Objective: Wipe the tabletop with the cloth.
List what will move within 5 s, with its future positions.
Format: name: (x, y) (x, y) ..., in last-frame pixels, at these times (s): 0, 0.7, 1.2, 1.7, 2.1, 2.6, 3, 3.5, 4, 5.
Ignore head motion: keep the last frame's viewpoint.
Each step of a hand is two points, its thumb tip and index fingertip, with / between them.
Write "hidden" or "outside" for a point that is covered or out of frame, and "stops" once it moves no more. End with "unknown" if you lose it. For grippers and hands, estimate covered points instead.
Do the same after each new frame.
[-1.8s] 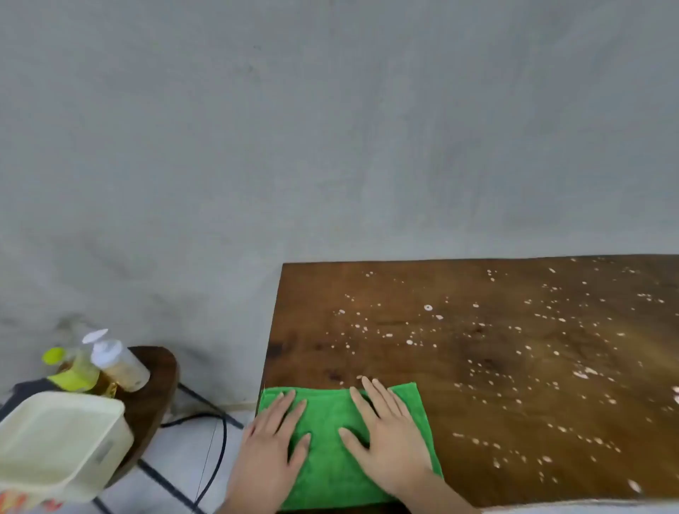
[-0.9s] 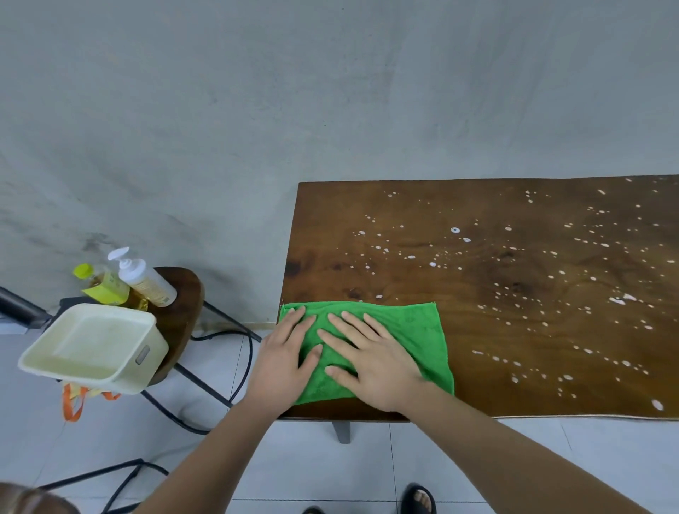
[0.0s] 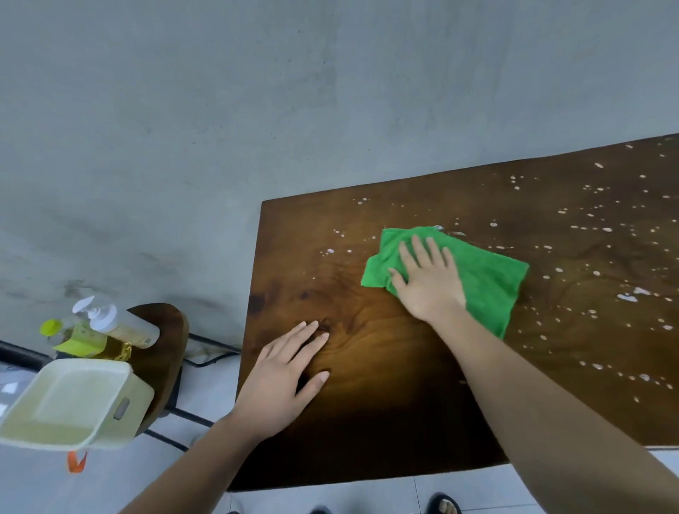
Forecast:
green cleaning cloth: (448, 276) (370, 249) (455, 241) (342, 226) (481, 259) (414, 367) (548, 369) outside (584, 349) (634, 296)
left hand: (327, 367)/(326, 329) (323, 331)/(339, 302) (326, 327)/(342, 298) (325, 329)/(342, 299) (324, 329)/(342, 300) (340, 349)/(355, 322) (415, 356)/(438, 330) (489, 337)/(510, 311) (493, 328)/(496, 306) (497, 328)/(517, 302)
right hand: (393, 263)/(405, 236) (341, 248)/(352, 226) (402, 220)/(427, 204) (314, 227)/(329, 206) (447, 247)/(475, 231) (362, 358)/(390, 323) (513, 358)/(546, 329) outside (508, 316)/(530, 289) (568, 263)/(585, 242)

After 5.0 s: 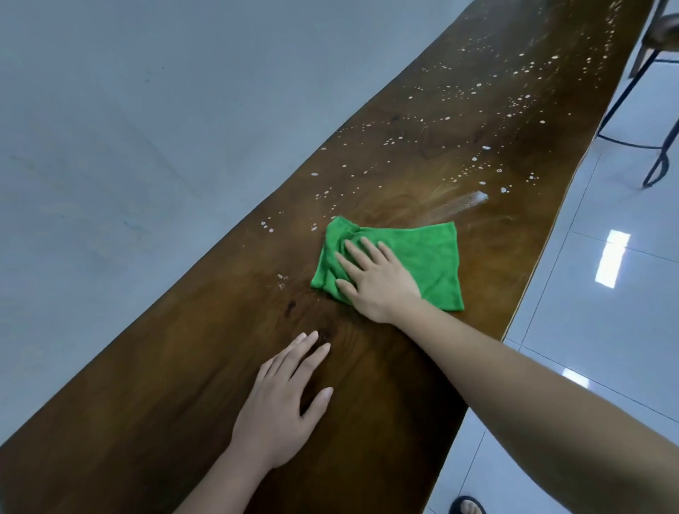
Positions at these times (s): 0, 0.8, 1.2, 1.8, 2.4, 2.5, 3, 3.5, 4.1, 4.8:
green cleaning cloth: (393, 265) (432, 203) (324, 276) (324, 196) (380, 287) (389, 305) (469, 243) (528, 139) (480, 183) (495, 122)
left hand: (328, 382)/(328, 340) (327, 381)/(325, 340) (327, 381)/(326, 340) (328, 383)/(326, 337) (326, 381)/(325, 340) (326, 382)/(325, 341) (401, 312)/(399, 279) (435, 235)/(428, 208) stops
right hand: (337, 276)/(338, 247) (399, 204)/(408, 184) (282, 304)/(267, 284) (300, 203)/(307, 186) (340, 309)/(340, 273) (351, 333)/(347, 293) (446, 254)/(440, 223) (505, 143)/(501, 128) (436, 195)/(422, 180) (470, 119)/(470, 110)

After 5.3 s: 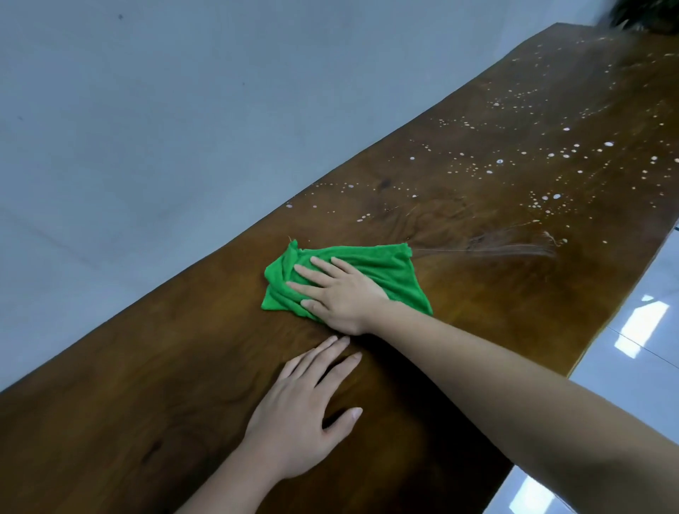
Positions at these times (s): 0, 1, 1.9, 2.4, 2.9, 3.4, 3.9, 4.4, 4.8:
green cleaning cloth: (345, 282) (308, 276) (397, 248) (424, 371) (527, 286) (599, 186) (556, 186) (463, 174) (557, 146)
left hand: (362, 401)/(362, 348) (360, 402)/(360, 348) (358, 401)/(359, 350) (357, 398)/(355, 354) (473, 331)/(469, 292) (541, 270)/(531, 239) (538, 272)/(530, 240) (535, 273)/(530, 241) (541, 268)/(530, 240)
right hand: (303, 299)/(289, 278) (272, 297)/(259, 277) (355, 255)/(360, 230) (378, 389)/(376, 342) (496, 286)/(490, 254) (574, 185)/(563, 167) (507, 192)/(491, 177) (450, 182)/(433, 169) (531, 148)/(526, 135)

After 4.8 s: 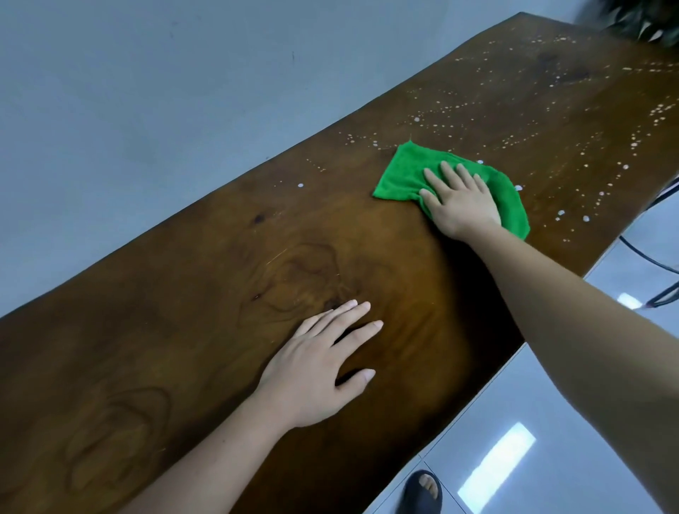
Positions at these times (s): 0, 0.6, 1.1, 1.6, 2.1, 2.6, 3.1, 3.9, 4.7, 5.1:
green cleaning cloth: (454, 188) (302, 223) (384, 150) (482, 212) (432, 274) (479, 275) (550, 212) (612, 142) (460, 155) (597, 136)
left hand: (374, 363)/(381, 317) (372, 365)/(381, 318) (373, 365)/(381, 316) (376, 364)/(382, 316) (376, 364)/(382, 316) (374, 366)/(383, 315) (457, 303)/(458, 266) (481, 278)/(485, 244) stops
right hand: (422, 190)/(427, 169) (276, 235)/(260, 220) (363, 152)/(365, 138) (431, 210)/(439, 186) (404, 282)/(396, 250) (440, 286)/(449, 254) (529, 213)/(526, 191) (562, 146)/(554, 127) (445, 159)/(431, 145) (561, 132)/(564, 118)

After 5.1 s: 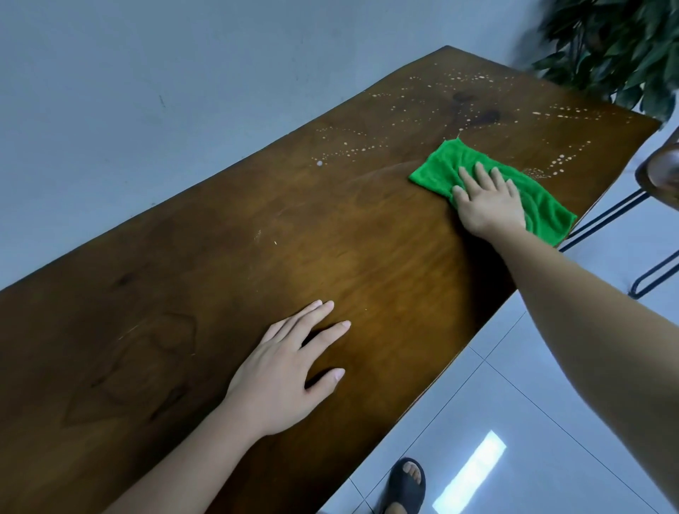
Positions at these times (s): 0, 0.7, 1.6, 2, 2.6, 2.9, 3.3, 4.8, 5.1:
green cleaning cloth: (491, 191) (291, 225) (416, 267) (492, 197) (544, 125) (507, 158) (399, 173) (372, 112) (437, 119)
left hand: (343, 363)/(349, 316) (341, 365)/(348, 319) (351, 351)/(356, 305) (398, 285)/(397, 251) (424, 249)/(425, 219) stops
right hand: (454, 187)/(462, 169) (274, 232)/(257, 221) (385, 285)/(373, 255) (470, 197)/(463, 176) (520, 122)/(515, 109) (467, 172)/(446, 158) (380, 180)/(358, 169) (358, 115)/(347, 105) (411, 123)/(402, 112)

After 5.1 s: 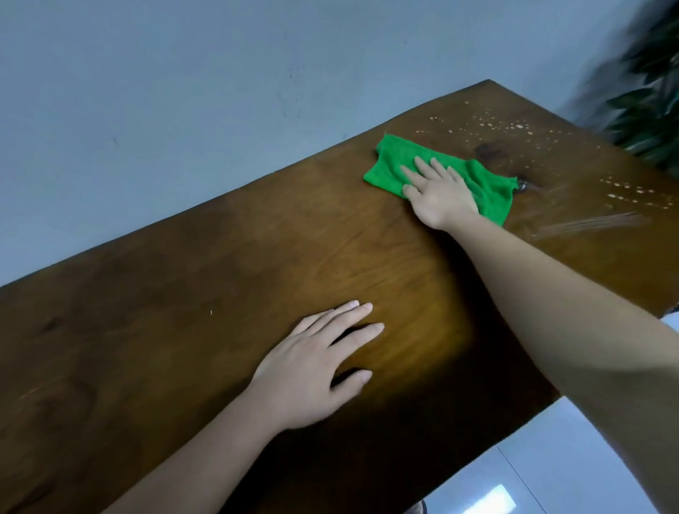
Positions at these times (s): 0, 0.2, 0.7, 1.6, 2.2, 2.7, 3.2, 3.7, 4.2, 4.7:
green cleaning cloth: (441, 180) (439, 230) (480, 305) (651, 193) (542, 180) (539, 176) (445, 168) (554, 130) (415, 167) (518, 109)
left hand: (370, 365)/(383, 321) (371, 366)/(384, 320) (414, 360)/(429, 314) (487, 308)/(501, 271) (495, 308)/(511, 268) (494, 305)/(507, 268) (489, 295)/(500, 258) (468, 273)/(472, 239) (434, 254)/(438, 222) (434, 255)/(436, 223)
right hand: (407, 182)/(403, 164) (398, 238)/(394, 212) (444, 314)/(434, 277) (583, 187)/(580, 169) (517, 180)/(500, 165) (489, 176)/(475, 162) (435, 168)/(416, 158) (524, 124)/(525, 111) (391, 172)/(374, 158) (493, 108)/(494, 97)

